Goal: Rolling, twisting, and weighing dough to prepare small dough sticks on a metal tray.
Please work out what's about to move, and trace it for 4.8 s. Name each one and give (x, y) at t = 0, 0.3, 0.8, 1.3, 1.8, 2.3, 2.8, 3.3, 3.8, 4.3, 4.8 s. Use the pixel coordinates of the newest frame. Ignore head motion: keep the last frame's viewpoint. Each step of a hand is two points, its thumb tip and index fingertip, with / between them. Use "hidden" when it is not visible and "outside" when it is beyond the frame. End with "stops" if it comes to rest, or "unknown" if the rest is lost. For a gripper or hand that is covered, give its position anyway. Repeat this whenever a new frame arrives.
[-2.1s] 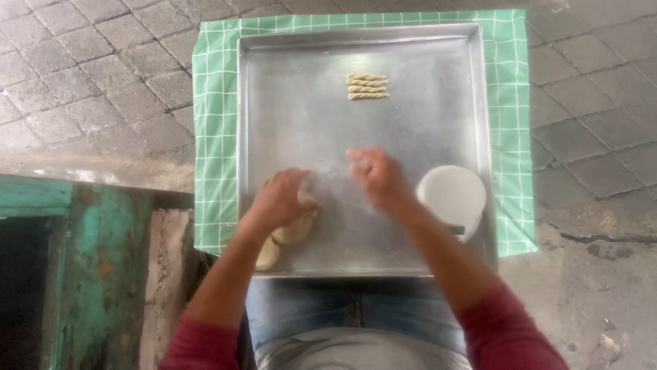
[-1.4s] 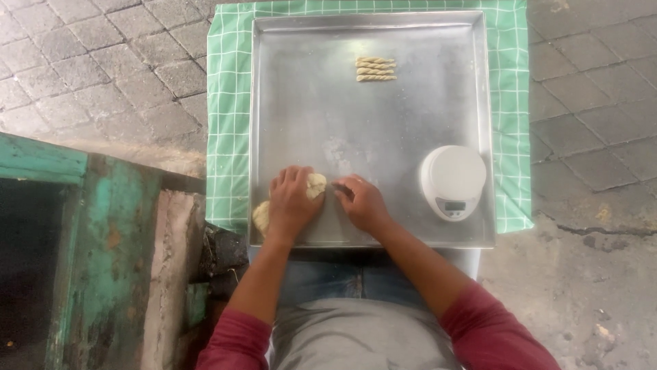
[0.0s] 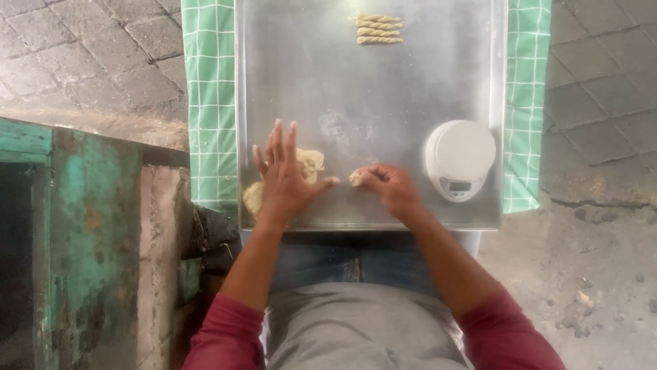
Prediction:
small piece of dough: (355, 179) (365, 169) (359, 172) (360, 170) (365, 173) (388, 174) (472, 150) stops
left hand: (339, 180)/(295, 124) (362, 181)/(362, 163) (360, 179)/(351, 176) (360, 174)/(362, 169) (363, 175)/(362, 173) (347, 165)/(348, 163) (352, 168)/(354, 168) (360, 174)/(361, 173) (361, 174)/(358, 172) (328, 160)/(329, 159) (309, 156)/(303, 150)
right hand: (361, 175)/(357, 172) (365, 172)/(369, 161) (361, 170)/(358, 163) (359, 170)/(359, 163) (362, 173)/(361, 168) (386, 177)/(385, 170) (471, 151)/(478, 150) (391, 172)/(389, 175) (364, 186)/(365, 181) (462, 155)/(468, 152) (465, 156)/(475, 154)

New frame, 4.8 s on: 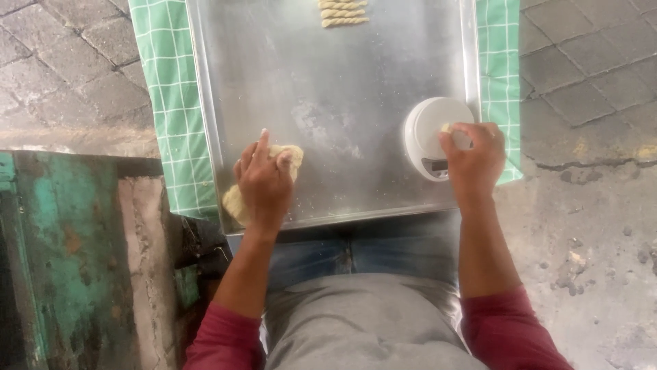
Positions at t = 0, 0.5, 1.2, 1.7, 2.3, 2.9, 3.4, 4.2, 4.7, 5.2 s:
small piece of dough: (447, 128) (380, 163) (448, 126) stops
left hand: (284, 151)/(277, 146) (377, 171)/(381, 164) (275, 150)/(278, 148) (279, 154)/(278, 152) (282, 154)/(279, 152) (308, 171)/(309, 174) (339, 182)/(338, 181) (314, 169)/(319, 171) stops
right hand: (444, 133)/(453, 131) (379, 169)/(379, 158) (450, 127)/(448, 126) (386, 164)/(386, 156) (344, 194)/(347, 182) (346, 190)/(344, 176) (336, 185)/(333, 173) (436, 134)/(437, 136) (458, 126)/(463, 125) (476, 124)/(483, 118)

